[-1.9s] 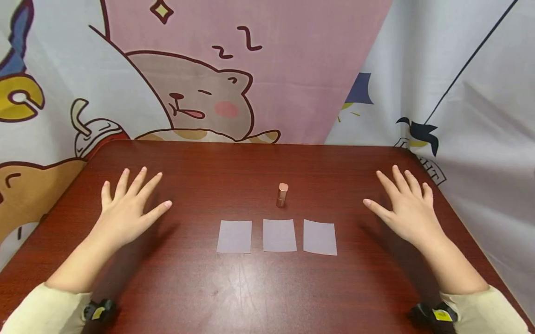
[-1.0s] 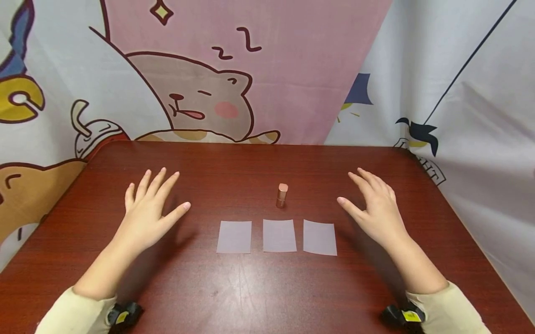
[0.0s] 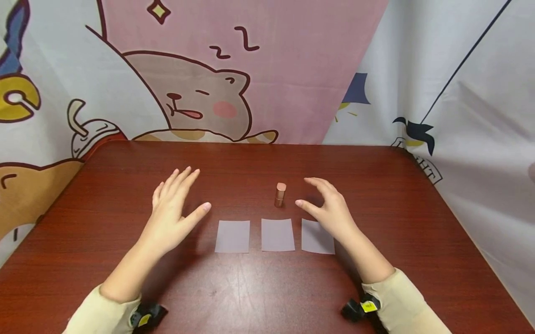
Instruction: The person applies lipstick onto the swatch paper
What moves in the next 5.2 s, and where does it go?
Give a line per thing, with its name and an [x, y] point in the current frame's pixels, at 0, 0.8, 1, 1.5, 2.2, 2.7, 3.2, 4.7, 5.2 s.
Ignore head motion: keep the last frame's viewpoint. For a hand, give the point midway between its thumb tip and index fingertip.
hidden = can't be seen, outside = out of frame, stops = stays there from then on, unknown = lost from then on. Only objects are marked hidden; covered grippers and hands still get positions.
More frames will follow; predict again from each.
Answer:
rose-gold lipstick tube: [278, 201] [279, 201] [279, 200] [279, 200] [286, 190] [290, 185] [296, 187] [294, 198] [294, 197]
rose-gold lipstick cap: [280, 191] [280, 191] [281, 191] [281, 191] [288, 179] [293, 173] [298, 174] [286, 188] [284, 186]
left hand: [210, 188] [233, 188] [237, 187] [254, 179] [265, 161] [274, 158] [285, 168] [293, 187] [290, 184]
right hand: [307, 192] [287, 197] [285, 199] [285, 200] [291, 191] [296, 187] [301, 187] [297, 200] [296, 198]

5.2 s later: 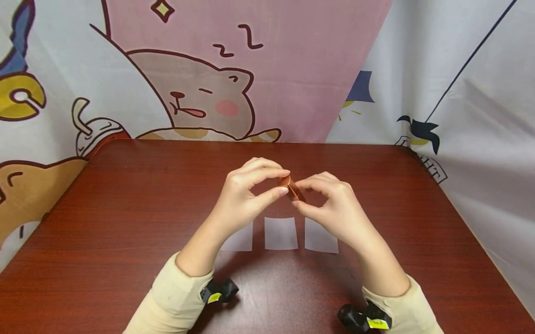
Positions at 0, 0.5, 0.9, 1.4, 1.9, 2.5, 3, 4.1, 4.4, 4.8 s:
rose-gold lipstick cap: [288, 185] [285, 184] [285, 184] [286, 183] [240, 154] [231, 154] [227, 158] [221, 166] [221, 169] [220, 174]
left hand: [294, 183] [290, 182] [289, 181] [285, 178] [237, 150] [234, 152] [232, 154] [228, 165] [228, 167] [228, 172]

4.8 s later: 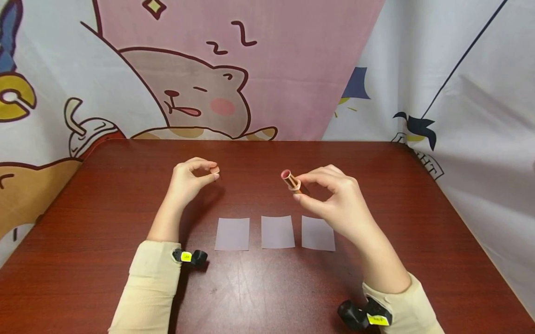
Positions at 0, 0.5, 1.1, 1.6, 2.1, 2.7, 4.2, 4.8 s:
left hand: [223, 171] [223, 176] [223, 178] [223, 181] [223, 181] [224, 172] [247, 161] [262, 170]

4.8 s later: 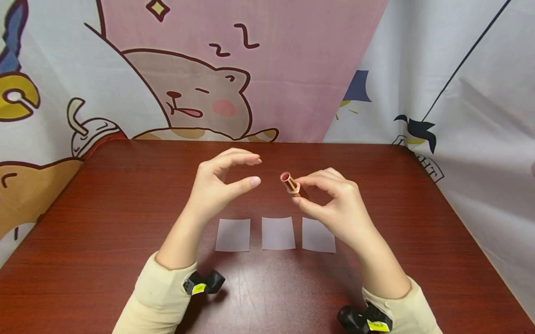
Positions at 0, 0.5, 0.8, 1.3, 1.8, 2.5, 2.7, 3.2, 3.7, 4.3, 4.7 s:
rose-gold lipstick tube: [293, 187] [293, 188] [291, 190] [288, 191] [286, 192] [285, 191] [285, 191] [284, 191] [284, 191] [283, 191] [280, 188]
left hand: [264, 171] [278, 180] [284, 184] [289, 187] [290, 189] [289, 188] [288, 189] [288, 188] [287, 188] [288, 189] [284, 186]
right hand: [300, 193] [299, 195] [297, 196] [294, 198] [291, 199] [291, 200] [291, 199] [291, 199] [291, 199] [290, 197] [291, 193]

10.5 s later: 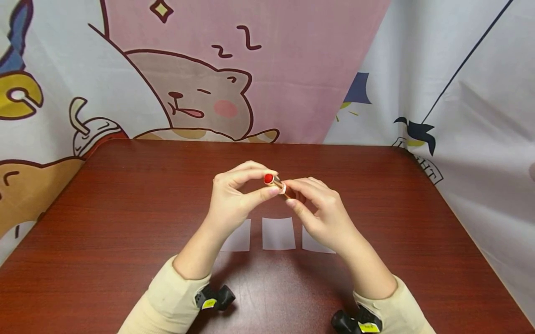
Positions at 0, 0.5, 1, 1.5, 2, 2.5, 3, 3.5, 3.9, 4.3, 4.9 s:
rose-gold lipstick tube: [280, 186] [280, 186] [278, 184] [277, 186] [277, 186] [280, 184] [279, 186] [278, 186] [275, 189] [271, 192] [263, 200]
left hand: [283, 184] [284, 185] [283, 181] [278, 181] [259, 187] [244, 201] [235, 212] [236, 220] [231, 229] [232, 234] [233, 235]
right hand: [289, 194] [290, 192] [288, 191] [288, 194] [288, 193] [291, 191] [291, 192] [290, 193] [286, 195] [282, 198] [274, 204]

